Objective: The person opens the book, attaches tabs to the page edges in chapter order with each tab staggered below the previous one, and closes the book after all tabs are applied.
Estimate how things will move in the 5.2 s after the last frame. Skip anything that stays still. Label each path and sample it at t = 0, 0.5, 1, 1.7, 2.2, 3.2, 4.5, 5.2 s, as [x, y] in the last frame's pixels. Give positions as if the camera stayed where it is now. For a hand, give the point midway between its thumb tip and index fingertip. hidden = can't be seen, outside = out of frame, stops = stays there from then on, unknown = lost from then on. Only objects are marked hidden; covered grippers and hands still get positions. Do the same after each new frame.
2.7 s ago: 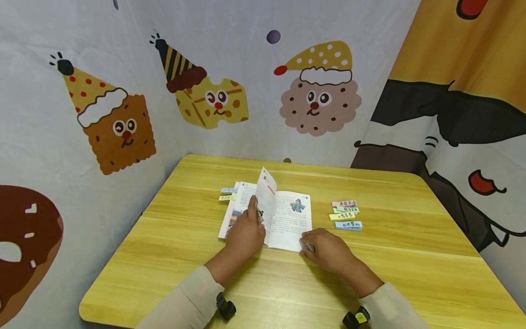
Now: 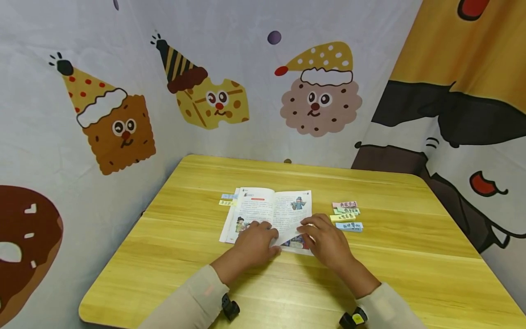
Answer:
left hand: [280, 245] [278, 241] [277, 237] [274, 223] [261, 214] [262, 217] [278, 246] [279, 245]
right hand: [302, 235] [310, 237] [301, 249] [301, 250] [301, 250] [301, 251] [305, 249] [303, 235]

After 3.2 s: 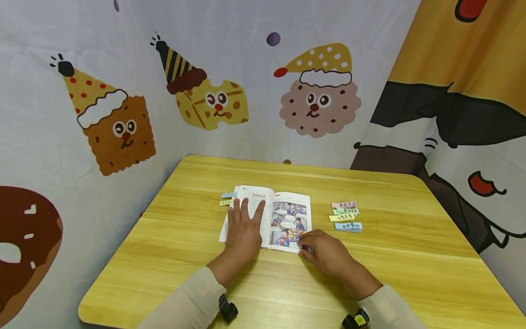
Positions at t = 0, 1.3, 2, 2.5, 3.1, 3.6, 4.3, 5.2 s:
left hand: [262, 217] [278, 246] [279, 245] [277, 242] [273, 228] [265, 216] [264, 219] [277, 242]
right hand: [301, 251] [305, 249] [302, 235] [304, 241] [303, 252] stops

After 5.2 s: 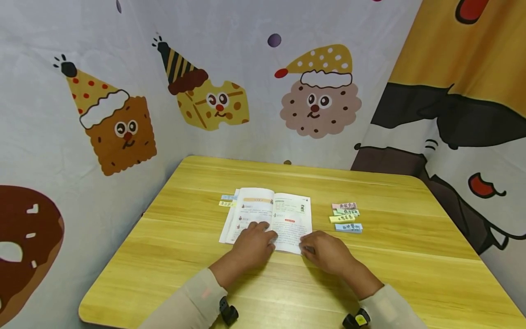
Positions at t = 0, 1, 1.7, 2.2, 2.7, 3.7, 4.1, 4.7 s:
right hand: [303, 252] [310, 242] [319, 228] [325, 222] [329, 220] [334, 216] stops

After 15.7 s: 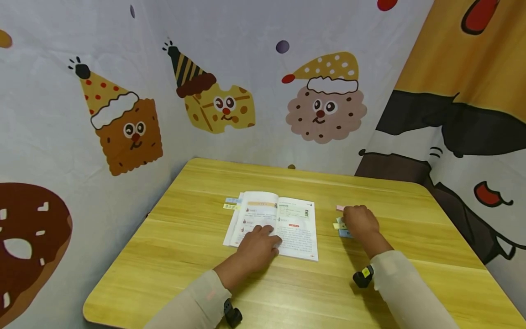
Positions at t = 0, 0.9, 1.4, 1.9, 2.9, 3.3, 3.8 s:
green index tab: [342, 220] [340, 218] [343, 214] [340, 216] [326, 222] [323, 223] [321, 223]
right hand: [346, 220] [345, 211] [347, 209] [341, 210] [320, 223] [317, 224] [315, 225]

